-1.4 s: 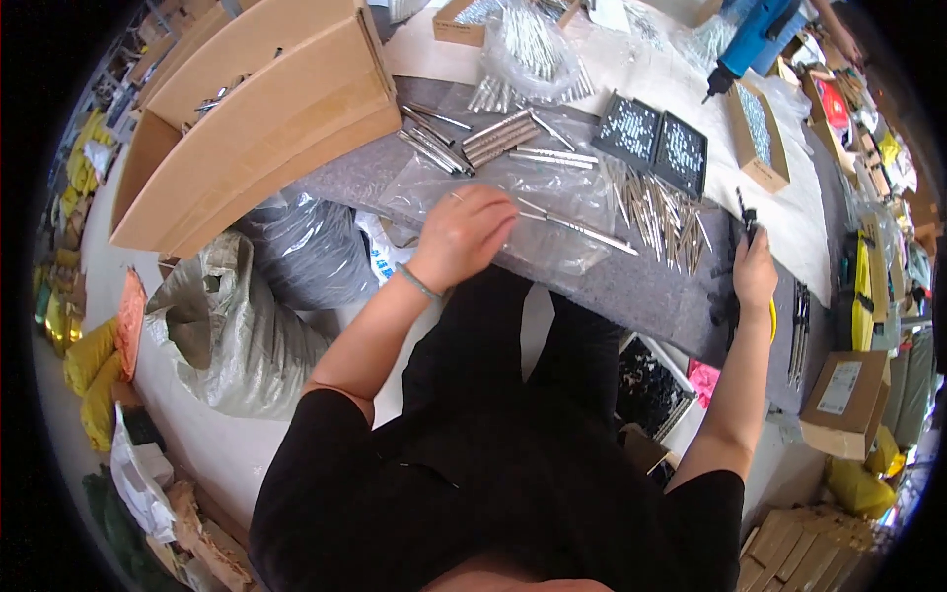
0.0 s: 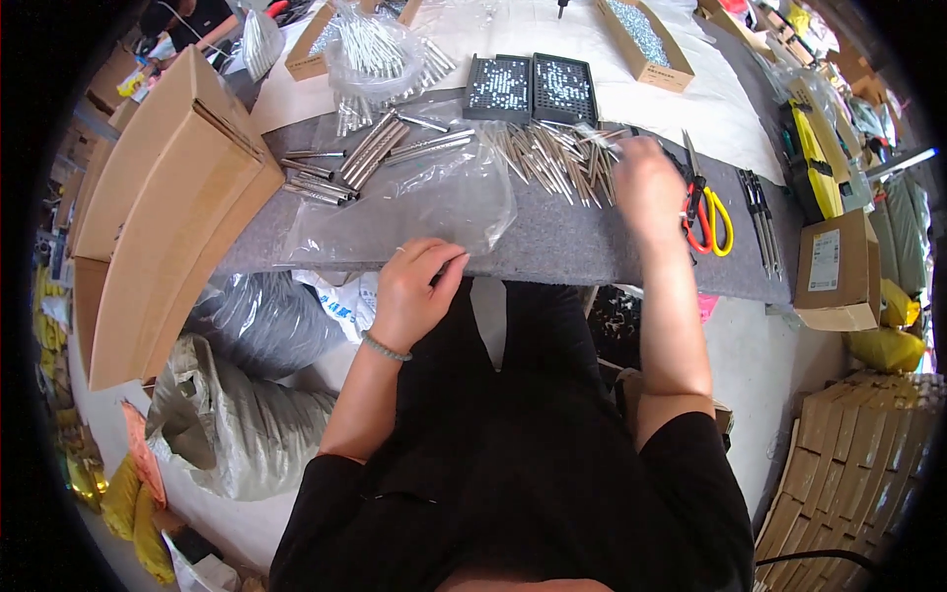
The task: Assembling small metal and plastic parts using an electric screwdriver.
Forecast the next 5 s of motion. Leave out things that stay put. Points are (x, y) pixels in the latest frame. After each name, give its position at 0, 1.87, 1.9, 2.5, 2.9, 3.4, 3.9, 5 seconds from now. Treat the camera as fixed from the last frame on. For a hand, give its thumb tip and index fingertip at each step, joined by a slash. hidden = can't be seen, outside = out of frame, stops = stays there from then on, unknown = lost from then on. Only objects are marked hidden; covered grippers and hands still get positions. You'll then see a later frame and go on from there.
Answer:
black plastic bracket: hidden (396, 216) (396, 215) (396, 214) (413, 214) (419, 217) (435, 209) (447, 189)
metal tube with inner rod: (610, 144) (500, 263) (500, 263) (501, 278) (530, 254) (531, 259) (510, 235) (514, 230)
left hand: (461, 260)/(457, 253) (399, 223)/(421, 201) (399, 223)/(421, 200) (414, 221)/(431, 205) (430, 226)/(448, 202) (435, 231)/(452, 210) (466, 232)/(471, 209) (463, 205)/(487, 198)
right hand: (623, 164)/(625, 146) (494, 267)/(488, 242) (493, 268)/(486, 243) (497, 289)/(480, 257) (508, 254)/(504, 235) (508, 258)/(502, 241) (500, 236)/(500, 228) (501, 231)/(495, 216)

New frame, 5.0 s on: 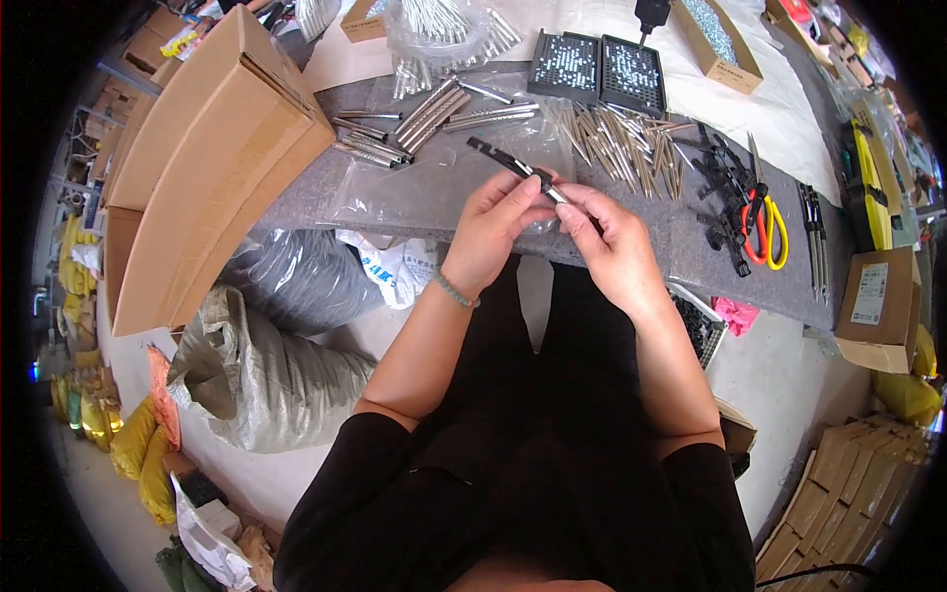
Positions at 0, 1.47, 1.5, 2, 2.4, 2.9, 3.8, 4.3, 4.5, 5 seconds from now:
black plastic bracket: (509, 161) (494, 173) (499, 173) (492, 175) (488, 176) (483, 177) (729, 116) (799, 202) stops
metal tube with inner rod: (577, 212) (562, 225) (561, 225) (561, 222) (563, 225) (551, 227) (746, 190) (808, 257) stops
left hand: (525, 180)/(550, 175) (516, 206)/(537, 185) stops
right hand: (562, 212)/(556, 195) (542, 224)/(551, 203) (543, 224)/(548, 204) (539, 224)/(552, 192) (539, 224)/(542, 206) (546, 245)/(560, 227) (735, 189)/(746, 166) (770, 209)/(780, 190) (716, 206)/(724, 181) (708, 202)/(715, 180)

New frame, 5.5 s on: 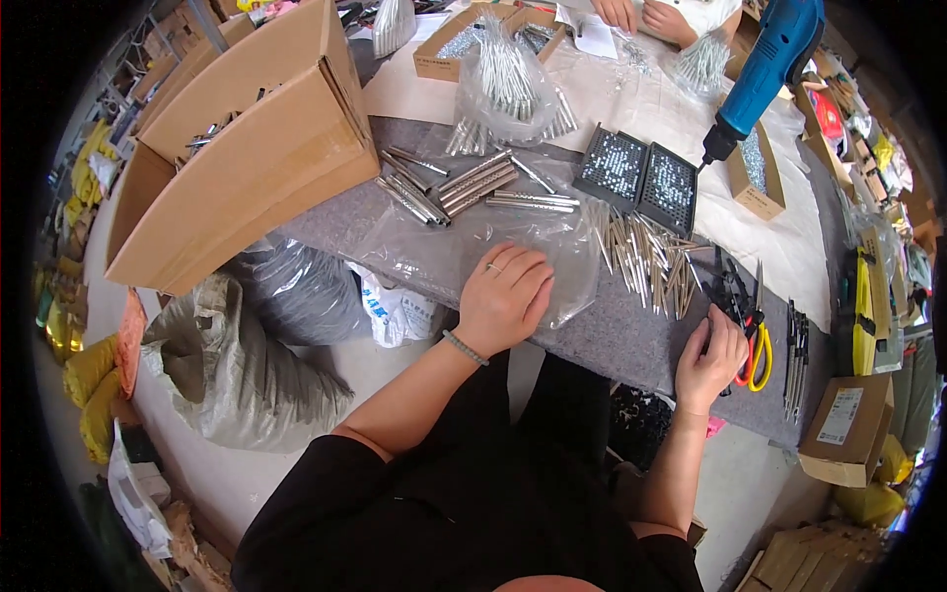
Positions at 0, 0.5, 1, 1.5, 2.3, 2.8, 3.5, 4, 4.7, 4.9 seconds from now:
shiny metal tube: (531, 206) (531, 206) (523, 203) (469, 228) (477, 236) (479, 240) (552, 226) (534, 234) stops
thin white rod: hidden hidden hidden hidden hidden (545, 7) (591, 264) stops
left hand: (544, 283)/(548, 271) (546, 287)/(543, 281) (551, 286)/(547, 281) (479, 225)/(496, 218) (496, 249)/(510, 242) (498, 254)/(513, 250) (582, 247)/(592, 246) (569, 250)/(578, 249) stops
right hand: (707, 324)/(715, 307) (666, 311)/(671, 287) (562, 208)/(556, 200) (521, 190)/(514, 173) (502, 77)/(527, 69) (516, 18)/(528, 18) (599, 288)/(596, 282) (613, 294)/(614, 293) (608, 293)/(615, 285) (606, 293)/(611, 284)

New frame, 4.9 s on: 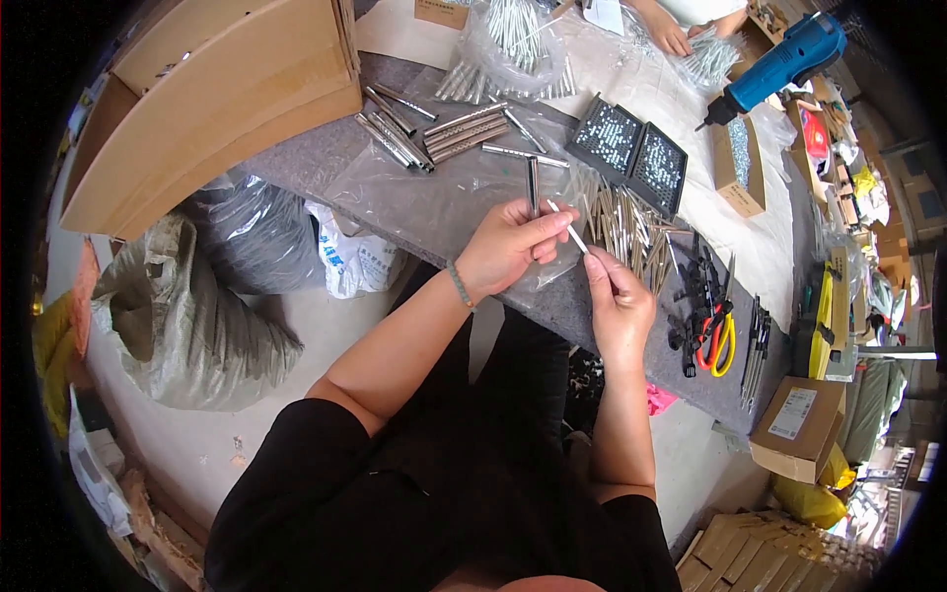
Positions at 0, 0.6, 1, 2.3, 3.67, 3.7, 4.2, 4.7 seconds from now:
shiny metal tube: (533, 191) (532, 206) (529, 213) (564, 223) (573, 242) (574, 243) (557, 237) (543, 233)
thin white rod: (573, 232) (604, 228) (591, 249) (530, 187) (528, 179) (530, 180) (496, 188) (475, 189)
left hand: (560, 218)/(572, 216) (521, 220)/(532, 200) (501, 216)/(521, 195) (559, 208)/(568, 206) (530, 180)/(563, 187) (530, 183)/(565, 190) (550, 224)/(561, 220) (531, 213)/(541, 215)
right hand: (589, 260)/(594, 251) (622, 268)/(628, 260) (617, 277)/(624, 269) (589, 280)/(619, 235) (581, 279)/(589, 269) (581, 279)/(588, 267) (574, 279)/(603, 241) (583, 281)/(598, 262)

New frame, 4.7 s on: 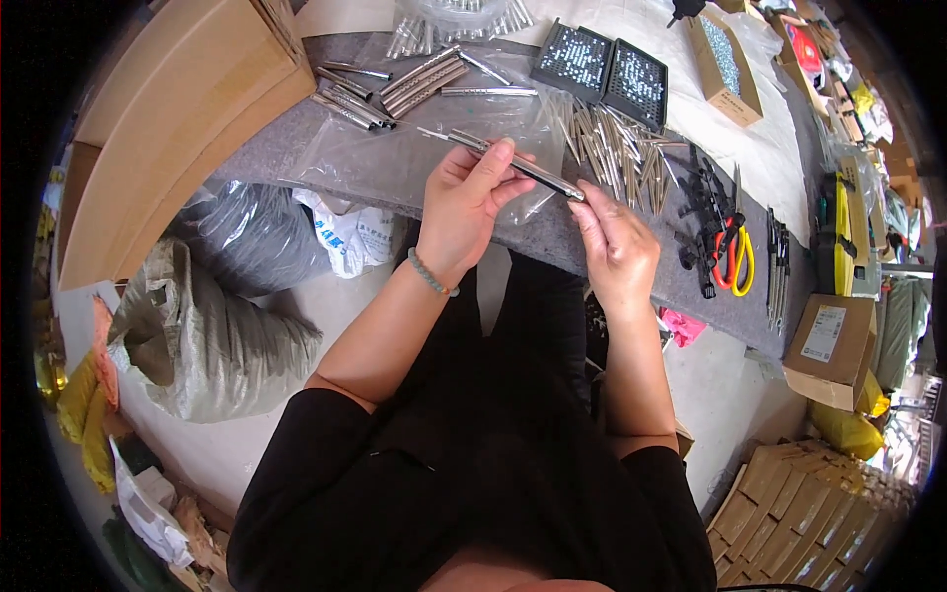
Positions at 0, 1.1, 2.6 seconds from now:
shiny metal tube: (516, 164) (543, 168) (557, 194)
thin white rod: (436, 135) (475, 138) (470, 172)
left hand: (498, 146)/(511, 147) (558, 208)/(550, 181) (573, 209)/(576, 193)
right hand: (571, 208)/(583, 185) (583, 207)/(595, 198) (597, 211)/(600, 201)

